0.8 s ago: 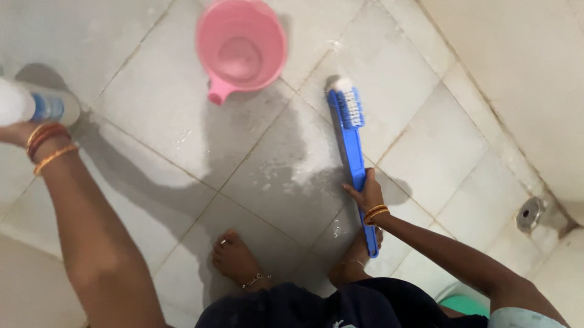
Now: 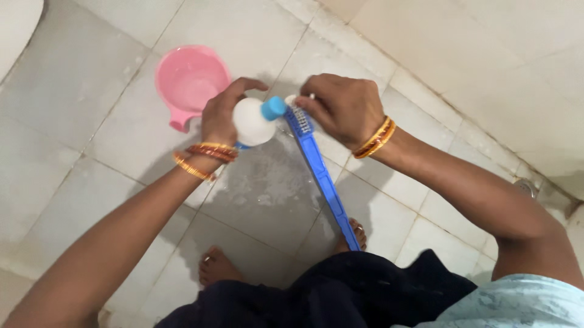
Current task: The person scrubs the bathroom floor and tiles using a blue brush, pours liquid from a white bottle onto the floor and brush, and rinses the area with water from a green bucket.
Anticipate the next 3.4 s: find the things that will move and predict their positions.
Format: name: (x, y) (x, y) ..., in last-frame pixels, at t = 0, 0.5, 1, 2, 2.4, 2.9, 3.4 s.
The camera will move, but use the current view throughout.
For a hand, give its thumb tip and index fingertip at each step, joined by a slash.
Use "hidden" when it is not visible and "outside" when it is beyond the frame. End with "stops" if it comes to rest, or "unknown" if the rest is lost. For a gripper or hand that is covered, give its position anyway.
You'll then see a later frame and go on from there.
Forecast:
white plastic bottle: (248, 123) (288, 89) (281, 107) (270, 101) (251, 79) (247, 34) hidden
blue scrub brush: (319, 171) (319, 171) (319, 171) (311, 174) (334, 149) (337, 139) (342, 130)
small blue bottle cap: (273, 108) (328, 75) (321, 90) (396, 170) (396, 170) (396, 170) hidden
left hand: (250, 103)/(263, 88) (293, 67)/(305, 61) (289, 96)/(298, 87) (288, 80)/(295, 74) (279, 57)/(287, 55) (282, 19)/(285, 22) unknown
right hand: (299, 103)/(310, 96) (316, 84)/(325, 76) (312, 102)/(317, 79) (316, 196)/(327, 173) (341, 180)/(350, 163) (352, 179)/(362, 152) (359, 174)/(370, 149)

